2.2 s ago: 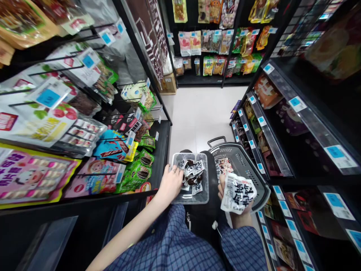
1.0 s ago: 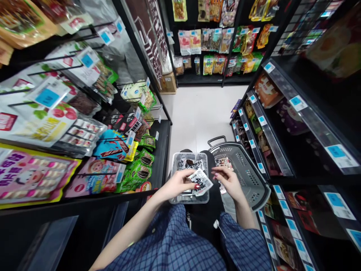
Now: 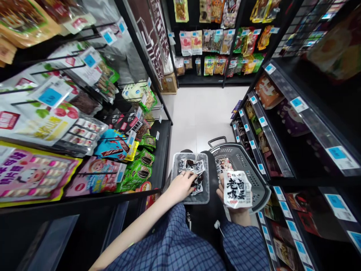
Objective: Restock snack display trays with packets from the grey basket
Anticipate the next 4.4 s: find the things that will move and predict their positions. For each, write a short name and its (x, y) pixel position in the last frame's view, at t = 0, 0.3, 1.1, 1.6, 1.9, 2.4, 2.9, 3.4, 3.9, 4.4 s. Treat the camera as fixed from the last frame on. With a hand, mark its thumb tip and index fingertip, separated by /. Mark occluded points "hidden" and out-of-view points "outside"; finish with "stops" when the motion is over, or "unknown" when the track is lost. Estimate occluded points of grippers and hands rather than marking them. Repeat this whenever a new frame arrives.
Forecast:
white braised egg packet: (235, 189) (251, 190) hidden hidden hidden hidden hidden hidden hidden hidden
white braised egg packet: (198, 179) (198, 179) (197, 172) (204, 179) (231, 188) (238, 191) (230, 167) hidden hidden hidden
white braised egg packet: hidden hidden hidden hidden hidden hidden (192, 182) (200, 177) (227, 184) (246, 195)
left hand: (194, 187)/(198, 175) (195, 186)/(197, 178) (192, 173)/(191, 178) (195, 183)/(195, 185) (194, 184)/(194, 179) (190, 181)/(192, 180) (187, 181)/(189, 181) (190, 177)/(193, 177) (192, 177)/(194, 177) (185, 182)/(187, 180)

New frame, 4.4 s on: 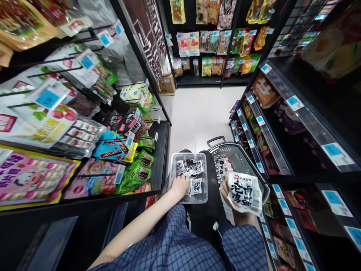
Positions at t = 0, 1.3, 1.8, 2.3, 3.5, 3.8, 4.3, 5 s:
white braised egg packet: (186, 186) (200, 175) (234, 197) (248, 182) hidden hidden hidden hidden
white braised egg packet: (182, 166) (182, 166) (183, 165) (184, 164) (198, 175) (204, 181) (228, 183) (240, 164)
left hand: (184, 182)/(186, 180) (195, 184)/(195, 187) (182, 168)/(184, 162) (183, 166)/(183, 163) (194, 171)/(191, 173) (199, 177)/(194, 177) (192, 177)/(193, 165) (191, 176)/(189, 164)
right hand: (250, 187)/(227, 177) (200, 182)/(201, 170) (228, 181)/(221, 184) (251, 185)/(245, 169) (207, 185)/(202, 170) (208, 185)/(203, 175) (239, 180)/(218, 171) (239, 169)/(242, 161)

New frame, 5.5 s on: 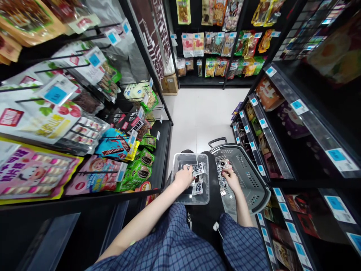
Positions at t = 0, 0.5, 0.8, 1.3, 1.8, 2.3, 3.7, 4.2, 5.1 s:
white braised egg packet: (191, 169) (192, 174) (200, 178) (221, 188) (239, 195) (228, 170) hidden hidden hidden
white braised egg packet: hidden (191, 184) (191, 184) (191, 184) (194, 181) (197, 183) (225, 187) (232, 184) (230, 171)
left hand: (194, 177)/(191, 166) (186, 171)/(189, 168) (196, 169)/(200, 163) (198, 166)/(201, 164) (188, 192)/(190, 182) (193, 185)/(197, 182) (196, 184)/(199, 171) (195, 184)/(200, 172) (191, 173)/(193, 173)
right hand: (223, 172)/(222, 171) (211, 174)/(209, 171) (198, 185)/(199, 170) (226, 189)/(211, 176) (242, 193)/(217, 182) (229, 168)/(227, 171) (217, 185)/(206, 176) (240, 183)/(226, 173) (228, 171)/(226, 170)

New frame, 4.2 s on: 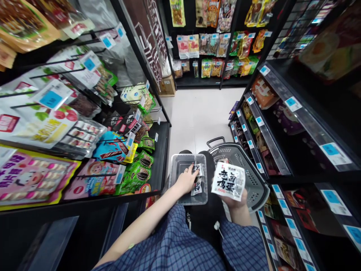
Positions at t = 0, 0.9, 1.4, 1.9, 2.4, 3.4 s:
white braised egg packet: (228, 181) (228, 169) hidden hidden hidden hidden
white braised egg packet: (198, 169) (194, 174) (202, 179) (214, 180) (232, 178) (228, 171)
left hand: (194, 183)/(198, 171) (189, 173)/(191, 173) (197, 173)/(195, 179) (184, 162)/(184, 169) (192, 195)/(194, 180) (186, 189)/(187, 186)
right hand: (236, 179)/(223, 171) (226, 170)/(224, 168) (201, 183)/(199, 168) (219, 178)/(208, 172) (242, 176)/(225, 169) (228, 170)/(226, 170)

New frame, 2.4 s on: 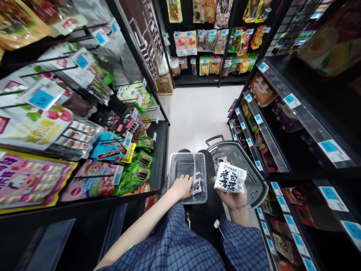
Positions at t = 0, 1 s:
white braised egg packet: (231, 178) (226, 169)
left hand: (191, 194)/(193, 179) (186, 188)/(187, 186)
right hand: (241, 174)/(224, 168) (227, 169)/(225, 169)

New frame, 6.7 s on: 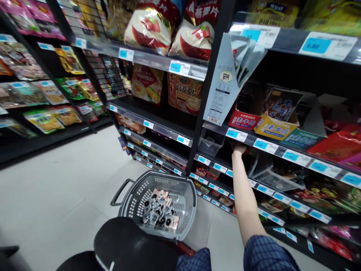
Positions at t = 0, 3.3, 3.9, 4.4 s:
clear tray of brown snack packets: (278, 176) (280, 174) (277, 176) (237, 201)
right hand: (231, 138)/(232, 139) (270, 172)/(287, 172) (269, 174)/(270, 176) (236, 213)/(237, 218)

